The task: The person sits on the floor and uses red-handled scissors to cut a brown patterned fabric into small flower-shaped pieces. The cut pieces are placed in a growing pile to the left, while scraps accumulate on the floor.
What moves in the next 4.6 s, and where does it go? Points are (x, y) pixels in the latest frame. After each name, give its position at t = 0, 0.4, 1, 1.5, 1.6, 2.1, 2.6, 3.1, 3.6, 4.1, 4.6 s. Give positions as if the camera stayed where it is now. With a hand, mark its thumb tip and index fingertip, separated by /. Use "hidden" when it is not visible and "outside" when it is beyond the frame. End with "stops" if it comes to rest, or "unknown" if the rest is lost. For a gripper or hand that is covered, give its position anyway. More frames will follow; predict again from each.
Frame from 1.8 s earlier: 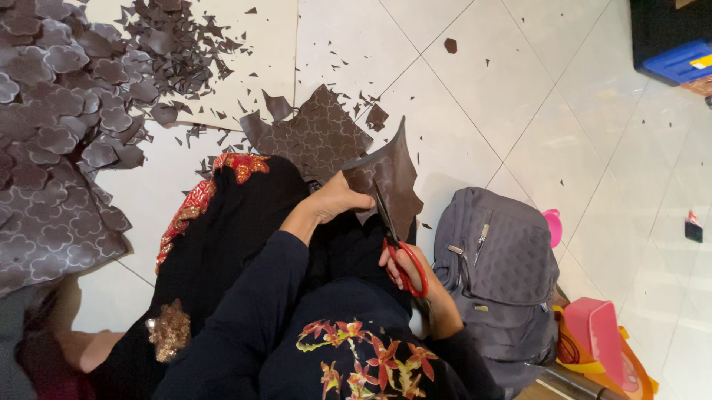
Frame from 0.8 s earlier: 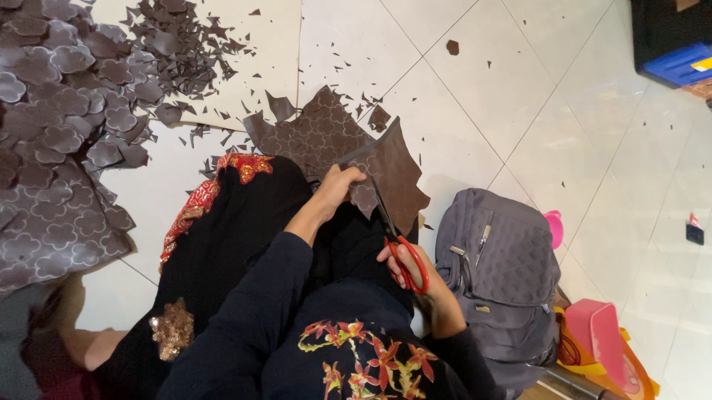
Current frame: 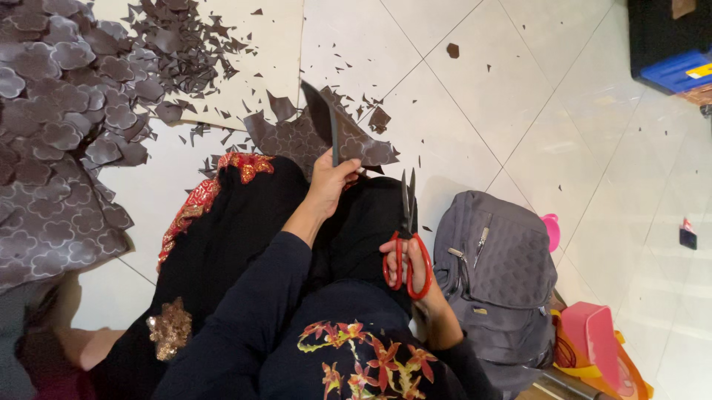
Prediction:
red-handled scissors: (406, 231) (391, 233) (390, 233) (390, 232) (391, 232) (391, 232) (391, 232) (455, 222) (431, 225) (443, 214) (468, 216)
brown patterned fabric sheet: (348, 136) (363, 149) (364, 150) (364, 148) (365, 150) (365, 150) (364, 150) (388, 173) (386, 166) (393, 221) (407, 260)
left hand: (361, 157)/(360, 150) (370, 169)/(369, 155) (372, 175)/(372, 157) (374, 177)/(375, 160) (375, 178)/(375, 161) (375, 178)/(376, 164) (372, 174)/(373, 162) (374, 194)/(384, 183) (368, 176)/(377, 168) (382, 227)/(393, 232) (393, 247)/(407, 266)
right hand: (413, 240)/(384, 249) (390, 246)/(377, 250) (389, 244)/(378, 252) (392, 241)/(380, 255) (392, 241)/(382, 256) (391, 241)/(388, 262) (390, 245)/(382, 260) (421, 236)/(426, 238) (403, 239)/(412, 234) (438, 218)/(423, 221) (457, 226)/(442, 222)

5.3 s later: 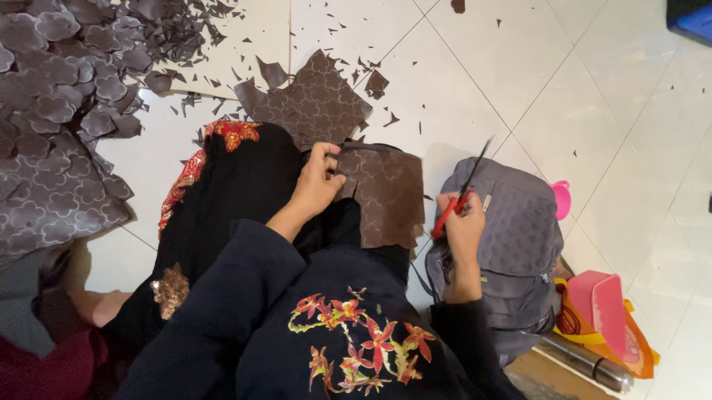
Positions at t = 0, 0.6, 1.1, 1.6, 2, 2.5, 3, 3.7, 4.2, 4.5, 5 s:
red-handled scissors: (461, 197) (401, 219) (403, 218) (397, 213) (395, 212) (395, 213) (399, 214) (395, 211) (397, 210) stops
left hand: (345, 177)/(337, 149) (349, 173)/(349, 136) (354, 170)/(351, 133) (356, 167)/(352, 131) (358, 168)/(355, 130) stops
right hand: (442, 197)/(448, 197) (403, 229)/(405, 245) (406, 226)/(407, 243) (398, 221)/(401, 237) (395, 221)/(403, 236) (394, 219)/(403, 236) (400, 220)/(402, 238) (397, 219)/(397, 235) (392, 220)/(398, 228) (394, 216)/(400, 227) (398, 214)/(404, 229)

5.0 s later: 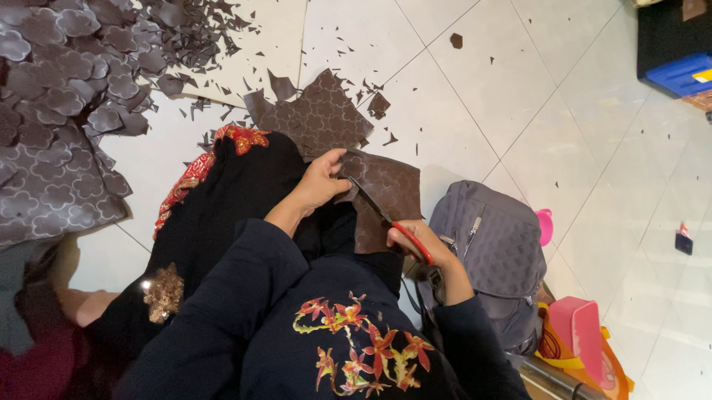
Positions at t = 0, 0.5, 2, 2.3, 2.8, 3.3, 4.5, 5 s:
small brown flower-shaped fabric piece: hidden hidden (349, 168) (358, 168) (367, 182) (365, 182) (368, 187) (368, 188)
left hand: (354, 185)/(360, 149) (353, 185)/(358, 147) (348, 166)/(349, 141) (355, 165)/(358, 153) (370, 183)/(360, 164) (367, 183)/(353, 168) (374, 193)/(361, 171) (375, 193)/(366, 172)
right hand: (391, 231)/(395, 247) (397, 226)/(392, 248) (396, 233)/(384, 244) (387, 234)/(377, 236) (397, 246)/(375, 231) (399, 256)/(370, 234) (415, 263)/(385, 254) (409, 264)/(379, 249)

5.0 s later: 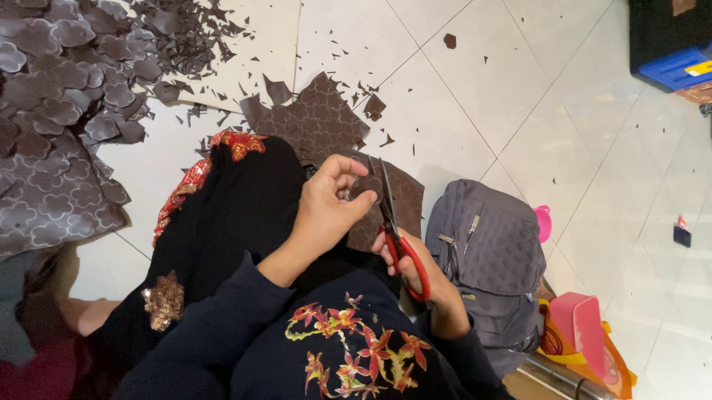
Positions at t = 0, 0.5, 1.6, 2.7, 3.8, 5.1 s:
red-handled scissors: (393, 229) (391, 228) (383, 231) (390, 229) (402, 241) (408, 231)
left hand: (373, 194)/(363, 173) (376, 194)/(366, 174) (375, 188)/(365, 188) (376, 190)/(370, 187) (376, 207)/(374, 202) (373, 202)/(372, 194)
right hand: (409, 264)/(378, 250) (411, 262)/(384, 256) (396, 267)/(365, 247) (412, 264)/(378, 255) (430, 278)/(401, 266) (431, 268)/(389, 242)

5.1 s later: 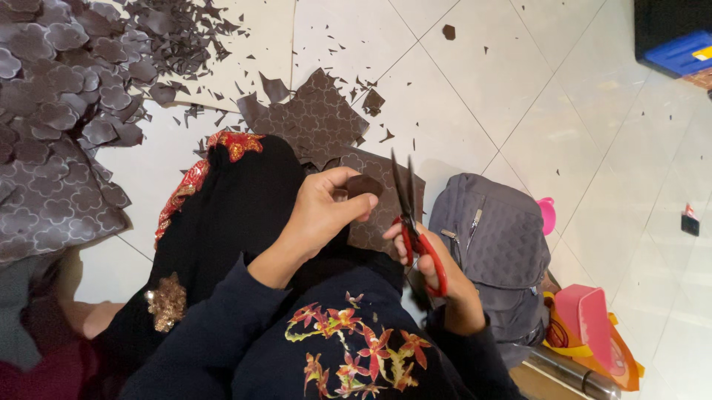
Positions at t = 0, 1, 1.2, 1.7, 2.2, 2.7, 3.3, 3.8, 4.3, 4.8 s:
red-handled scissors: (409, 228) (400, 233) (396, 232) (403, 230) (402, 231) stops
left hand: (373, 199)/(372, 191) (375, 202)/(356, 209) (374, 198)/(368, 194) (369, 203)/(362, 210) (371, 204)/(365, 207) (377, 203)/(365, 208) (376, 204)/(363, 210) (376, 205)/(365, 212) (376, 201)/(372, 206) (372, 200)/(362, 204)
right hand: (432, 264)/(390, 239) (426, 273)/(390, 256) (421, 272)/(385, 255) (426, 268)/(382, 242) (430, 269)/(381, 250) (428, 270)/(378, 251) (428, 270)/(383, 259) (432, 275)/(386, 262) (430, 270)/(373, 251) (432, 274)/(388, 261)

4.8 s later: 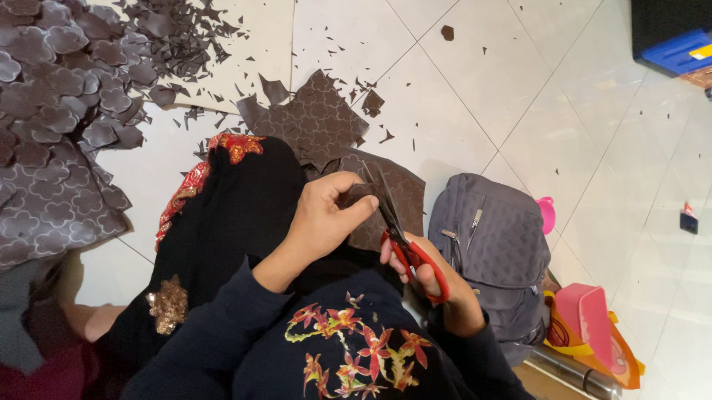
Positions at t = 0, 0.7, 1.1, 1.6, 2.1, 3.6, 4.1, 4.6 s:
red-handled scissors: (398, 234) (408, 222) (414, 202) (406, 193) (391, 195) (393, 201) stops
small brown flower-shaped fabric piece: (362, 197) (368, 192) (381, 209) (375, 202) (351, 180) (344, 165) (178, 76) hidden
left hand: (372, 201)/(363, 205) (375, 200)/(370, 199) (385, 213)/(379, 213) (376, 206)/(374, 201) (352, 181)/(349, 173) (339, 163)/(341, 153) (184, 71)/(155, 55) (355, 148)/(320, 130)
right hand: (433, 275)/(388, 261) (430, 261)/(387, 239) (393, 221)/(395, 218) (386, 207)/(390, 205) (384, 206)/(377, 207) (399, 203)/(372, 220) stops

